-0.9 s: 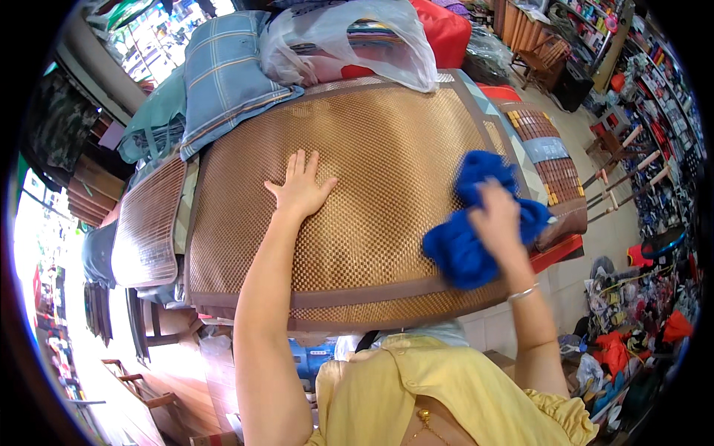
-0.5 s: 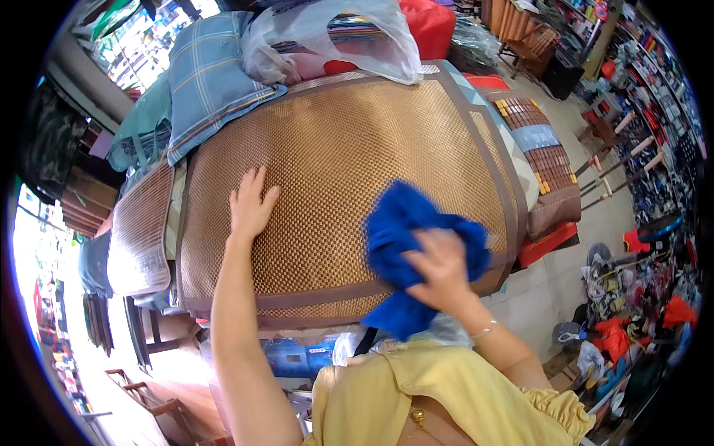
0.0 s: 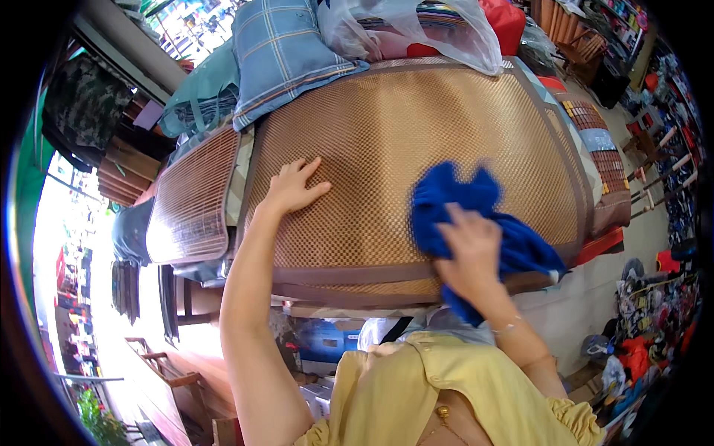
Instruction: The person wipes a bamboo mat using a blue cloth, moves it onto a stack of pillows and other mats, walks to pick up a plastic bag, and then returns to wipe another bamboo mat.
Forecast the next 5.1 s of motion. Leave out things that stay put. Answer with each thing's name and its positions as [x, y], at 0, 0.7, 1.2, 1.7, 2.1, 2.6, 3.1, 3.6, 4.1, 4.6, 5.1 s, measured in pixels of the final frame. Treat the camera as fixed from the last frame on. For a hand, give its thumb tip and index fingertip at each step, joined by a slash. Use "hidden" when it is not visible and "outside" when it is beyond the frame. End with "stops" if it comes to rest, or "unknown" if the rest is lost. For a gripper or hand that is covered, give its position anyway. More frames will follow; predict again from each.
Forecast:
blue cloth: [466, 232] [382, 228] [385, 222] [462, 173] [498, 157] [552, 171] [514, 185] [307, 185] [517, 171] [456, 144] [518, 160]
woven bamboo mat with brown border: [402, 169] [402, 169] [402, 169] [402, 169] [402, 169] [397, 164] [303, 140] [255, 164] [244, 173] [213, 175] [213, 175]
left hand: [327, 185]/[315, 158] [324, 159]/[324, 149] [312, 172]/[311, 158] [336, 186]/[325, 155] [326, 179]/[313, 156] [283, 176]/[259, 176] [175, 183]/[165, 176] [250, 182]/[238, 158] [222, 188]/[211, 177] [366, 192]/[369, 160] [362, 175]/[347, 142]
right hand: [444, 261]/[443, 229] [343, 235]/[341, 211] [378, 215]/[375, 191] [423, 174]/[426, 147] [495, 132]/[500, 114] [559, 153]/[570, 142] [528, 162]/[533, 138] [292, 184]/[287, 165] [527, 161]/[539, 145] [436, 143]/[436, 121] [523, 145]/[526, 127]

